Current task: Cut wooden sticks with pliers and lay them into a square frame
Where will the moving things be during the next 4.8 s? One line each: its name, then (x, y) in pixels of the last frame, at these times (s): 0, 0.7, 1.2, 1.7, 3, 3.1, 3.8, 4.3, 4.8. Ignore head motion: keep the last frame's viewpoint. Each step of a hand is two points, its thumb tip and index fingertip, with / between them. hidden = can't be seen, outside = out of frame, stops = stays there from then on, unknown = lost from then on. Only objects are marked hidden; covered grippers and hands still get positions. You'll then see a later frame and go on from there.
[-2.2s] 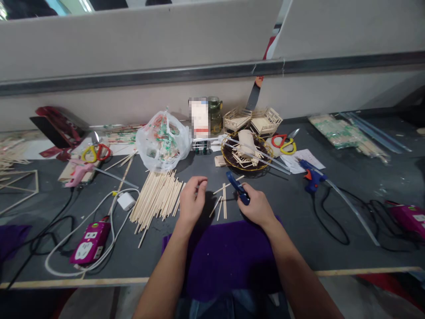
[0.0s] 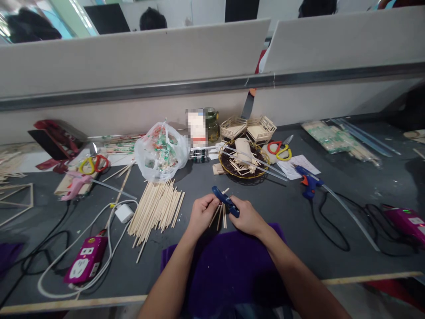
blue cutting pliers: (231, 206) (229, 205) (230, 205) (240, 198) (250, 203) stops
short wooden stick: (219, 196) (217, 197) (219, 197) (209, 199) (215, 205) (215, 206) (214, 216) stops
left hand: (221, 199)/(222, 206) (219, 198)/(218, 207) (219, 198)/(219, 205) (212, 198)/(216, 202) (215, 207)/(217, 201) (217, 207)/(219, 202) (179, 208)/(177, 209) (175, 208)/(175, 210) (158, 209)/(158, 210)
right hand: (230, 213)/(230, 211) (229, 212)/(229, 211) (230, 211)/(229, 210) (238, 203)/(236, 195) (224, 185)/(220, 187) (232, 174)/(228, 175) (243, 176)/(240, 184) (229, 186)/(229, 194) (226, 190)/(228, 196)

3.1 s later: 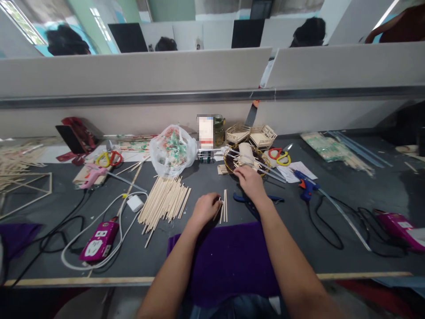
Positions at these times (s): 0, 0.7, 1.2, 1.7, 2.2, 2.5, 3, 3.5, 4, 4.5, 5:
short wooden stick: (218, 200) (217, 209) (217, 209) (217, 209) (217, 209) (219, 208) (215, 214) stops
left hand: (220, 201)/(222, 198) (186, 201)/(183, 203) (182, 201)/(181, 203) (167, 200)/(166, 202) (194, 203)/(194, 202) (222, 215)/(217, 210) (161, 204)/(159, 207) (158, 203)/(160, 207) (170, 191)/(170, 193) (174, 179)/(181, 174) (175, 181)/(180, 176)
right hand: (236, 172)/(231, 173) (246, 173)/(242, 181) (233, 181)/(233, 189) (230, 186)/(231, 192) (230, 209)/(224, 205) (226, 209)/(221, 202) (217, 209)/(214, 211) stops

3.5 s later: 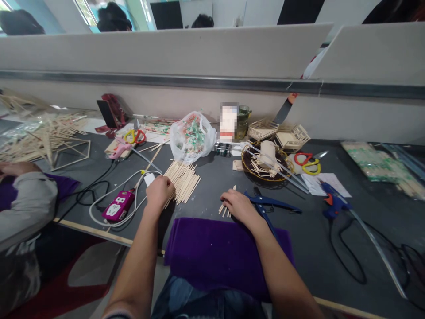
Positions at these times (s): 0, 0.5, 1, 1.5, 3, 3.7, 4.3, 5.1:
short wooden stick: (222, 210) (222, 210) (222, 210) (222, 210) (222, 210) (222, 210) (226, 199) (221, 182)
long wooden stick: hidden hidden hidden hidden hidden (164, 189) (228, 195) (219, 174)
left hand: (170, 183)/(171, 187) (182, 174)/(182, 176) (188, 164)/(196, 160) (189, 166)/(194, 163) (173, 184)/(170, 187) (170, 180)/(170, 181) (225, 204)/(222, 203) (223, 184)/(219, 186)
right hand: (224, 202)/(221, 202) (224, 202)/(222, 202) (224, 201)/(221, 200) (223, 201)/(221, 200) (222, 200)/(221, 198) (228, 194)/(225, 195) (238, 187)/(235, 189) (231, 185)/(227, 183)

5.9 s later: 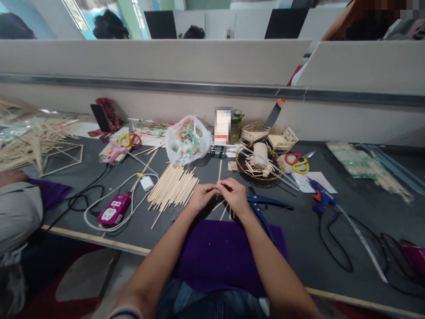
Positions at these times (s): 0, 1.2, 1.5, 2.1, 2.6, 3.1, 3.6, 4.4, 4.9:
blue cutting pliers: (257, 201) (257, 201) (257, 201) (257, 201) (257, 201) (257, 201) (257, 201) (253, 194) (237, 188)
long wooden stick: (219, 177) (222, 184) (221, 183) (230, 178) (220, 182) (223, 183) (228, 180) (224, 169) (229, 175)
right hand: (218, 184)/(216, 186) (220, 191)/(220, 195) (220, 191)/(220, 195) (221, 187)/(222, 190) (218, 188)/(217, 191) (220, 188)/(219, 191) (221, 186)/(221, 190) (259, 207)/(253, 187) (242, 204)/(234, 184)

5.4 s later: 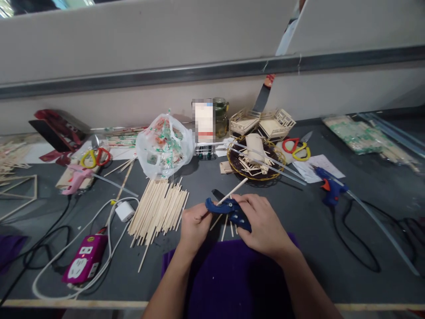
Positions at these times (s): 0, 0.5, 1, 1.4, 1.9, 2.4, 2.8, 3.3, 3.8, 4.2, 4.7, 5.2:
blue cutting pliers: (237, 214) (237, 214) (237, 214) (238, 214) (236, 211) (234, 209) (235, 206) (234, 208) stops
long wooden stick: (230, 194) (231, 193) (230, 198) (234, 199) (231, 192) (231, 192) (234, 203) (235, 210) (236, 204) (240, 197) (242, 198) (243, 201)
left hand: (214, 207)/(223, 205) (213, 207)/(222, 205) (213, 208)/(220, 210) (214, 209)/(221, 213) (215, 208)/(220, 212) (215, 206)/(219, 210) (220, 202)/(222, 209) stops
right hand: (244, 222)/(230, 200) (243, 222)/(230, 200) (241, 220)/(228, 201) (240, 219)/(229, 206) (238, 218)/(233, 212) (235, 214)/(233, 211) (237, 211)/(234, 208) (231, 213)/(232, 210) stops

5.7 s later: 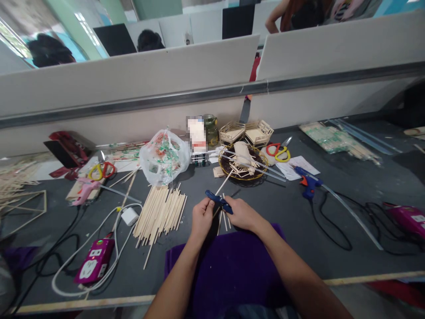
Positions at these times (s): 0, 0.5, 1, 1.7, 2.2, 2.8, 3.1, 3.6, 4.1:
blue cutting pliers: (224, 205) (224, 204) (224, 205) (241, 196) (248, 205) (246, 213) stops
short wooden stick: hidden hidden hidden (202, 197) (207, 199) (209, 197) (207, 196) (208, 202) (210, 208)
long wooden stick: (222, 186) (221, 187) (222, 187) (226, 185) (226, 185) (226, 195) (224, 194) (209, 222) (201, 202)
left hand: (214, 200)/(217, 209) (214, 200)/(216, 209) (214, 200)/(215, 209) (204, 195)/(207, 201) (214, 198)/(211, 198) (216, 196)/(215, 196) (212, 195)/(213, 195) (221, 204)/(225, 202) (207, 197)/(209, 196)
right hand: (224, 210)/(223, 208) (224, 210)/(223, 208) (224, 210)/(224, 209) (237, 199)/(235, 192) (245, 217)/(244, 201) (236, 195)/(239, 195) (239, 191)/(238, 192) (222, 200)/(220, 202) (240, 194)/(235, 190)

